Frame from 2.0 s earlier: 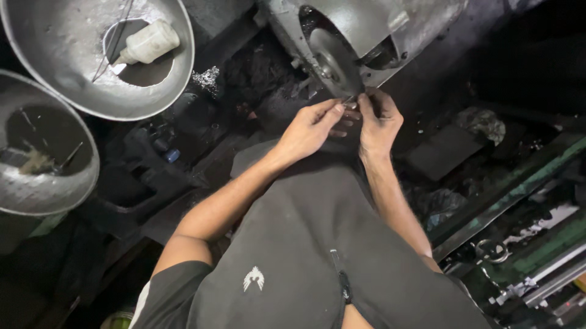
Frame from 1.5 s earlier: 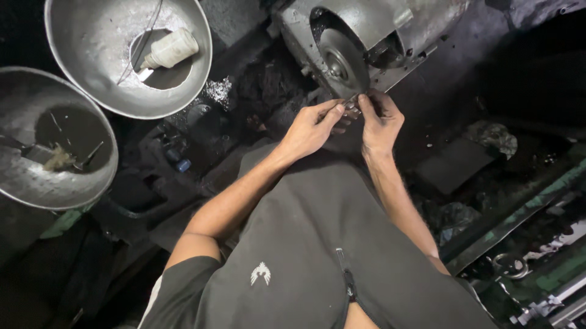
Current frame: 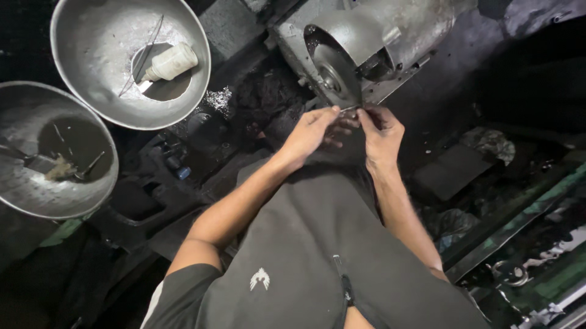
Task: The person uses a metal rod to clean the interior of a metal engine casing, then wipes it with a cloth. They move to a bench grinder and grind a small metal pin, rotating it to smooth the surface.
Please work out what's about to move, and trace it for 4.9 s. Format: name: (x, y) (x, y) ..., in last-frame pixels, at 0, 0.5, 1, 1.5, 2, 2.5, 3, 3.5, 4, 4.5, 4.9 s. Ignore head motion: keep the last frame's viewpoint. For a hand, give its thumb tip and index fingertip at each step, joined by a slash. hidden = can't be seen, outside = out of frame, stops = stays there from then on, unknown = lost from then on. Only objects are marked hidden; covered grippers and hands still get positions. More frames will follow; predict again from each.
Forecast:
small metal pin with round head: (348, 110) (343, 107) (333, 124) (350, 112) (342, 110) (340, 107) (332, 132) (342, 111) (336, 112) (341, 127) (348, 113)
left hand: (336, 109)/(351, 116) (331, 108)/(344, 110) (320, 131)/(326, 124) (338, 112)/(350, 117) (332, 113)/(338, 119) (329, 108)/(334, 111) (324, 143)/(326, 131) (331, 109)/(344, 113) (326, 113)/(336, 113) (333, 138)/(334, 128) (338, 111)/(351, 119)
right hand: (358, 112)/(361, 108) (354, 109)/(358, 103) (341, 128)/(344, 122) (360, 115)/(363, 110) (354, 111)/(358, 107) (350, 107)/(353, 104) (342, 134)/(344, 126) (355, 110)/(360, 106) (347, 112)/(351, 108) (351, 129)/(352, 122) (359, 111)/(362, 108)

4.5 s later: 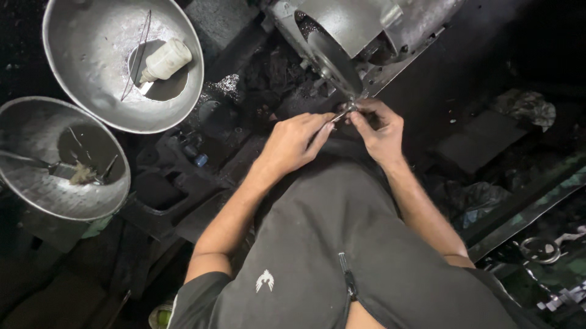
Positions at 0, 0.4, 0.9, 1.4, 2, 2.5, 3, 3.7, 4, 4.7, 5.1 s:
small metal pin with round head: (342, 114) (351, 97) (342, 100) (353, 100) (346, 101) (353, 90) (339, 106) (348, 89) (339, 91) (349, 109) (343, 116)
left hand: (331, 129)/(333, 117) (338, 96)/(354, 103) (332, 106)/(337, 105) (343, 109)/(346, 106) (337, 117)/(337, 105) (339, 92)/(353, 101) (326, 120)/(327, 110) (334, 95)/(345, 99) (326, 101)/(338, 106) (352, 127)/(340, 132) (335, 131)/(334, 122)
right hand: (353, 114)/(355, 106) (362, 93)/(366, 89) (354, 95)/(357, 92) (363, 97)/(366, 93) (356, 101)/(357, 95) (362, 91)/(366, 85) (349, 107)/(352, 98) (363, 83)/(368, 75) (353, 90)/(357, 84) (351, 117)/(353, 110) (355, 118)/(359, 99)

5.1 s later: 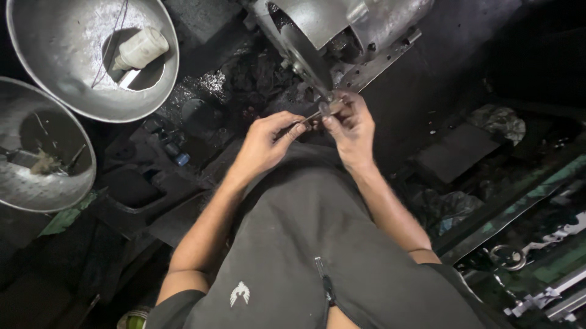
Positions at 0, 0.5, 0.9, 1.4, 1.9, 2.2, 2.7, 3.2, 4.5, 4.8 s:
small metal pin with round head: (314, 115) (314, 119) (308, 105) (308, 95) (310, 95) stops
left hand: (305, 129)/(305, 120) (312, 127)/(311, 121) (307, 117)/(309, 106) (301, 107)/(304, 98) (306, 105)/(307, 98) (308, 104)/(311, 92) (309, 105)/(314, 92) stops
right hand: (326, 118)/(331, 99) (312, 124)/(313, 118) (313, 109)/(307, 100) (312, 98)/(304, 95) (315, 99)/(309, 95) (315, 99)/(310, 94) (316, 99)/(311, 95) (316, 98)/(313, 93) stops

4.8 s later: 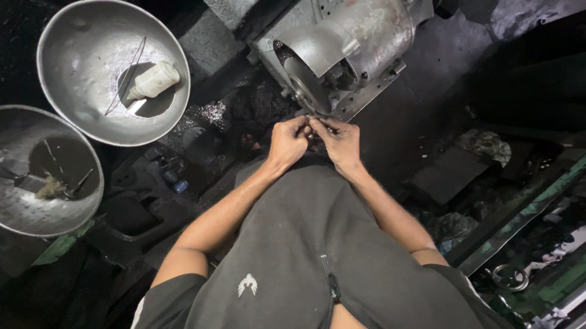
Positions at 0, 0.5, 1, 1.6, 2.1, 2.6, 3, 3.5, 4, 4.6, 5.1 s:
small metal pin with round head: (309, 118) (310, 116) (312, 116) (311, 115) (312, 116) (328, 129) (327, 129) (313, 121) stops
left hand: (305, 127)/(311, 122) (306, 127)/(313, 121) (307, 126)/(314, 120) (306, 126)/(313, 121) (306, 127)/(313, 120) (317, 136)/(327, 131) (324, 141)/(322, 135) (311, 132)/(309, 120) (312, 131)/(312, 120) (310, 130)/(313, 119) (308, 130)/(311, 124)
right hand: (314, 123)/(312, 118) (315, 123)/(314, 117) (316, 122)/(315, 117) (315, 120)/(313, 119) (316, 120)/(314, 118) (325, 132)/(329, 126) (322, 136)/(324, 128) (315, 127)/(307, 128) (316, 126)/(310, 127) stops

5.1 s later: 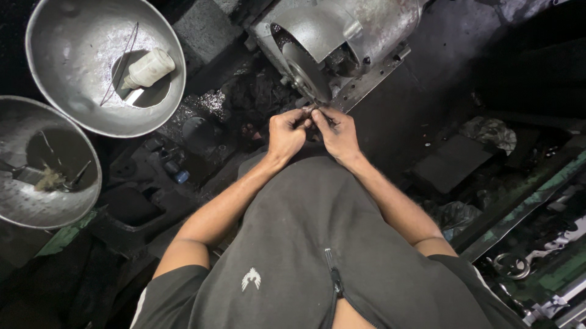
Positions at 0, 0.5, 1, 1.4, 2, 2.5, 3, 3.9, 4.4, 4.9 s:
left hand: (307, 119)/(310, 113) (306, 118)/(311, 114) (308, 119)/(315, 115) (307, 118)/(316, 110) (306, 118)/(316, 112) (304, 119)/(314, 115) (315, 123)/(320, 122) (317, 125)/(316, 119) (314, 119)/(318, 116) (317, 119)/(321, 120)
right hand: (315, 114)/(310, 111) (314, 112)/(310, 109) (316, 113)/(312, 109) (317, 113)/(314, 109) (316, 113)/(313, 110) (316, 113)/(314, 110) (322, 119)/(323, 112) (320, 116)/(312, 115) (320, 111)/(312, 113) (319, 112)/(316, 111)

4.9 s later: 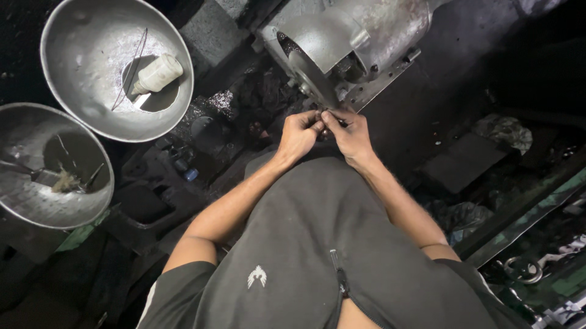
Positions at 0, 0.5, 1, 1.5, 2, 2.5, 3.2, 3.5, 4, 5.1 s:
small metal pin with round head: (321, 112) (322, 111) (322, 111) (332, 121) (328, 120) (318, 114) stops
left hand: (322, 121)/(327, 123) (322, 120)/(326, 124) (322, 119)/(327, 124) (331, 128)/(335, 128) (326, 131)/(325, 123) (317, 124)/(316, 115) (320, 123)/(323, 122) stops
right hand: (325, 115)/(322, 114) (325, 115)/(323, 111) (325, 115)/(324, 112) (330, 127)/(334, 120) (327, 126)/(323, 119) (322, 117)/(315, 117) (325, 117)/(321, 115) (325, 116)/(321, 113) (324, 117)/(323, 112) (324, 117)/(325, 111)

